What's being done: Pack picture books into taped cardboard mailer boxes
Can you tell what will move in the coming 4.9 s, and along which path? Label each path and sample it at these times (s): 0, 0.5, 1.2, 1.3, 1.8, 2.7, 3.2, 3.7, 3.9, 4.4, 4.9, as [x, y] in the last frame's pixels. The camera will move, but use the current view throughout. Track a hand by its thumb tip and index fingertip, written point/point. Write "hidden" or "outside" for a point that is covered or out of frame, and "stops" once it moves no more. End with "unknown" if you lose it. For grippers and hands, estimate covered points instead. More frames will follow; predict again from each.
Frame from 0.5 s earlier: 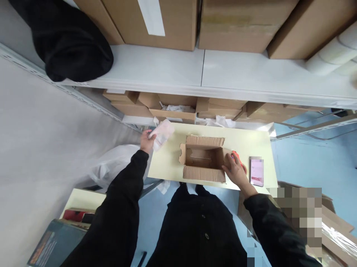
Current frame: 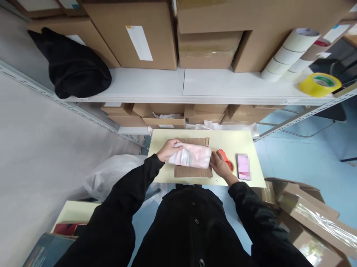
small cardboard mailer box: [193, 162] [194, 160] [193, 159] [194, 159] [193, 154] [193, 157] [193, 156] [193, 156] [193, 158] stops
orange and blue tape dispenser: [224, 158] [224, 158] [224, 158] [224, 158] [224, 158] [224, 158] [224, 158] [224, 158] [228, 147] [193, 152] [195, 152]
left hand: [184, 147]/[182, 146] [183, 153]/[182, 147] [174, 175]/[180, 155] [175, 174]/[181, 156] [176, 163]/[177, 156] [177, 161]/[174, 150] [183, 166]/[185, 156] [180, 167]/[182, 155] [180, 168]/[181, 156] [179, 169]/[178, 153] [181, 149]/[183, 152]
right hand: [211, 163]/[213, 152] [211, 164]/[213, 152] [216, 172]/[210, 154] [217, 174]/[207, 157] [212, 162]/[210, 154] [207, 153]/[207, 139] [212, 161]/[212, 152] [222, 166]/[224, 166] [227, 155]/[229, 157] [195, 147]/[204, 152] [196, 149]/[207, 153]

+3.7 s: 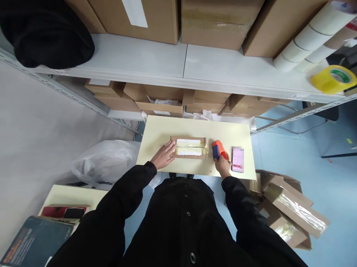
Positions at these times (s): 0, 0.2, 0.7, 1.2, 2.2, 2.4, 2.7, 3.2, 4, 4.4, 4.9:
orange and blue tape dispenser: [219, 151] [223, 141] [175, 146] [178, 145] [186, 143] [185, 143] [185, 144] [190, 144] [231, 148] [225, 148] [235, 152]
left hand: [174, 158]/[177, 146] [174, 159]/[177, 146] [173, 159]/[174, 144] [177, 139]/[179, 142] [164, 141]/[163, 144] [168, 143]/[167, 145] [172, 145]/[170, 141] [184, 162]/[179, 136] unknown
right hand: [217, 159]/[219, 158] [224, 149]/[226, 150] [192, 138]/[202, 144] [193, 141]/[204, 145] [198, 139]/[208, 145] [197, 140]/[207, 146] [196, 141]/[204, 147] [197, 141]/[204, 147] [233, 146]/[242, 152] [221, 147]/[228, 150] [215, 152]/[220, 156]

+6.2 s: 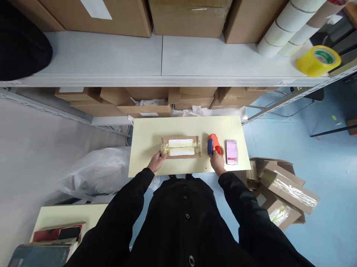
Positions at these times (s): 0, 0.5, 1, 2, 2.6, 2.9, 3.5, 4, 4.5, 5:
small cardboard mailer box: [181, 147] [181, 147] [178, 150] [174, 155] [180, 153] stops
orange and blue tape dispenser: [214, 145] [213, 147] [214, 148] [214, 148] [218, 150] [224, 156] [219, 167] [210, 169] stops
left hand: [168, 154]/[167, 151] [169, 160]/[167, 152] [163, 152]/[162, 154] [160, 147]/[157, 140] [199, 138]/[197, 134] [218, 145]/[213, 148] [197, 147]/[196, 146] [192, 149]/[193, 145] [191, 149]/[198, 142] [192, 143]/[194, 141]
right hand: [212, 155]/[213, 151] [205, 158]/[210, 145] [195, 152]/[195, 144] [209, 160]/[214, 155] [219, 159]/[217, 161] [225, 166]/[223, 168] [218, 166]/[213, 173] [208, 166]/[205, 173] [207, 166]/[204, 172] [206, 166]/[202, 173]

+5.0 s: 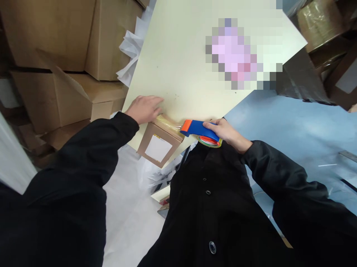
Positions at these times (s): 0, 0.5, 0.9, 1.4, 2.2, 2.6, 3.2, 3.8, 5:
small cardboard mailer box: [160, 142] [161, 150] [156, 149] [154, 149] [153, 147] [153, 147] [142, 148] [147, 149] [155, 146]
orange and blue tape dispenser: [202, 132] [194, 128] [161, 118] [199, 131] [177, 119] [209, 124] [160, 119] [177, 119] hidden
left hand: [162, 112]/[164, 103] [168, 143]/[168, 125] [156, 131]/[149, 124] [150, 128]/[144, 127] [167, 149]/[158, 126] [168, 149]/[156, 126] [153, 138]/[129, 132] [157, 137]/[147, 120] [162, 137]/[159, 124]
right hand: [202, 124]/[205, 132] [197, 109]/[201, 118] [166, 95]/[170, 104] [205, 102]/[208, 114] [178, 101]/[184, 108] [212, 101]/[217, 109] [161, 99]/[167, 106] [180, 98]/[186, 106] unknown

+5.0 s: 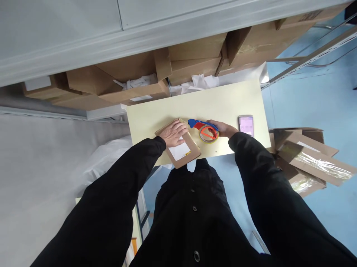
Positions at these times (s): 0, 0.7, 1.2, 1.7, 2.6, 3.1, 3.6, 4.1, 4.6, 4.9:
small cardboard mailer box: [178, 144] [174, 134] [171, 134] [171, 134] [172, 135] stops
orange and blue tape dispenser: hidden [231, 147] [211, 144] [207, 128] [215, 126] outside outside outside stops
left hand: [185, 141]/[188, 132] [174, 128]/[172, 119] [171, 128]/[170, 118] [172, 128]/[173, 120] [176, 140]/[172, 124] [177, 141]/[176, 127] [177, 143]/[176, 127] [177, 141]/[174, 128] [160, 146]/[157, 136] [162, 151]/[157, 136]

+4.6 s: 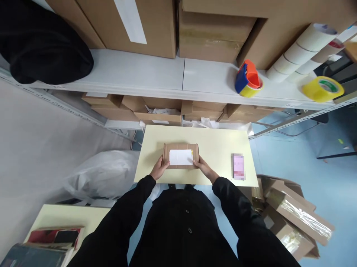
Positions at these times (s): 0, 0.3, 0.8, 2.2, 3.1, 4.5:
small cardboard mailer box: [181, 156] [181, 156] [182, 157] [192, 156] [225, 168] [284, 262]
left hand: [169, 162]/[166, 154] [170, 166]/[167, 154] [167, 171]/[167, 162] [182, 169]/[177, 157] [210, 169]/[208, 158] [233, 196]/[230, 187]
right hand: [193, 161]/[194, 153] [192, 164]/[193, 154] [194, 172]/[196, 159] [207, 173]/[211, 156] [249, 195]/[246, 183] [307, 219]/[313, 214]

